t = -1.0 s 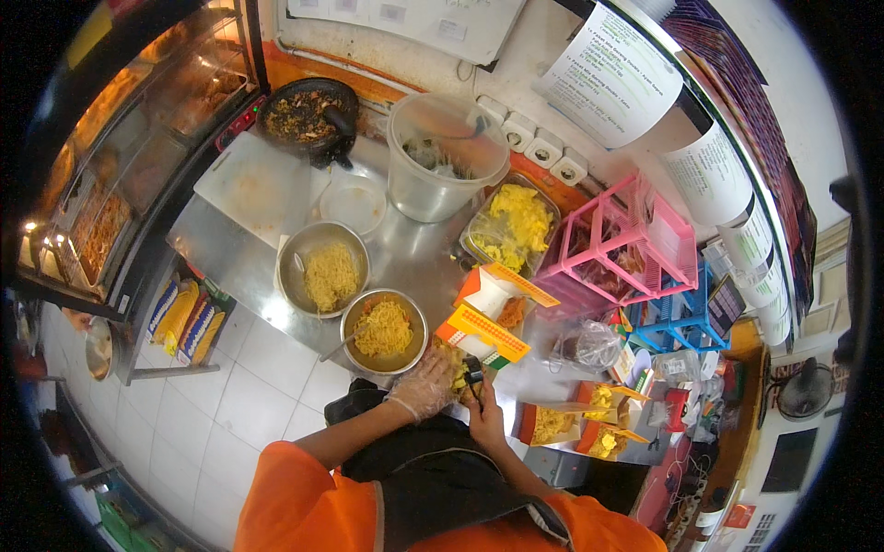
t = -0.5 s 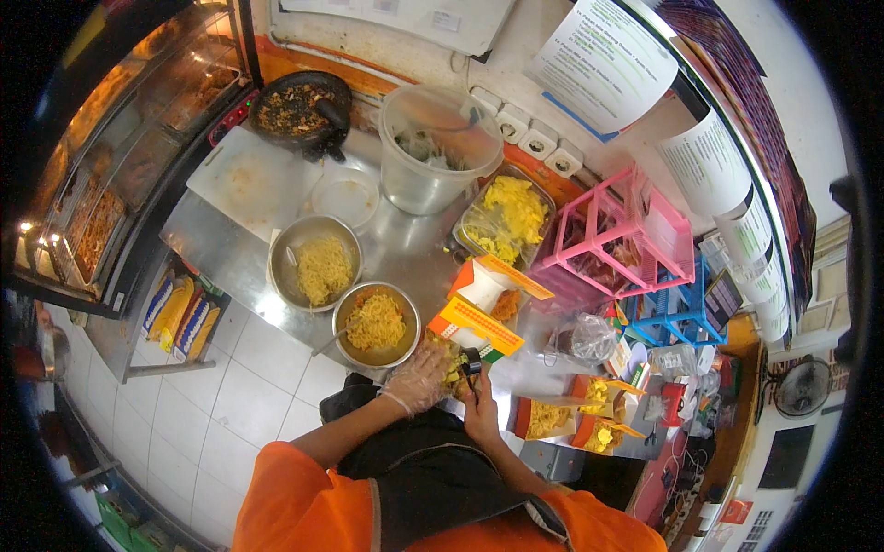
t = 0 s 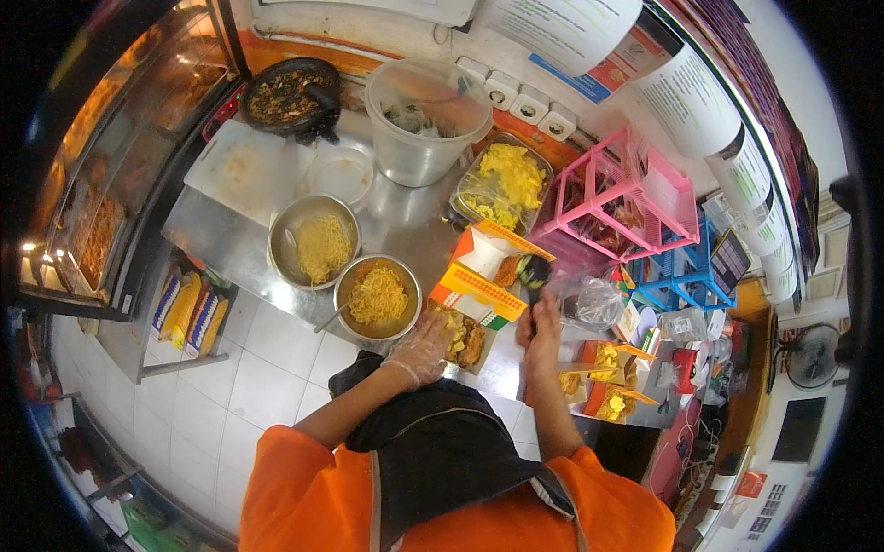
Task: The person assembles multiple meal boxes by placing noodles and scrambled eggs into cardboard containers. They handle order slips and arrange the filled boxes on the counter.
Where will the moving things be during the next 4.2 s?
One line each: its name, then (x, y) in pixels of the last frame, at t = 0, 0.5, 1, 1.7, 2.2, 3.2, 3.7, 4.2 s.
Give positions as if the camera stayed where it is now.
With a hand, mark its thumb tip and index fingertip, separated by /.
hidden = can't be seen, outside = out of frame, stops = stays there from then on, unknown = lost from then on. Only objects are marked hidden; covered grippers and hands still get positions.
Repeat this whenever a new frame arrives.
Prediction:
black serving tongs: (533, 280) (528, 201) (495, 216) stops
cardboard meal box with noodles, egg and chicken: (470, 320) (466, 317) (463, 320) (529, 323) (539, 334) stops
cardboard meal box with fried chicken: (495, 258) (495, 258) (495, 258) (495, 258) (493, 257) (462, 288) stops
steel bowl of seasoned noodles: (377, 298) (377, 298) (377, 298) (377, 298) (377, 298) (383, 316) (409, 337) (407, 304)
metal spoon: (330, 320) (330, 320) (330, 320) (330, 320) (330, 320) (409, 332) (446, 355) (434, 321)
left hand: (443, 362)/(450, 328) (436, 361)/(437, 324) (428, 357)/(419, 313) (487, 372)/(499, 333) (375, 350)/(376, 352) (347, 325)/(334, 331) (372, 352)/(363, 344) (361, 320)/(361, 301)
right hand: (538, 303)/(537, 285) (533, 213)/(537, 201) (537, 210)/(551, 196) (529, 352)/(559, 332) (466, 287)/(475, 273) (412, 331)/(404, 334) (437, 355)/(430, 355) (435, 326)/(431, 319)

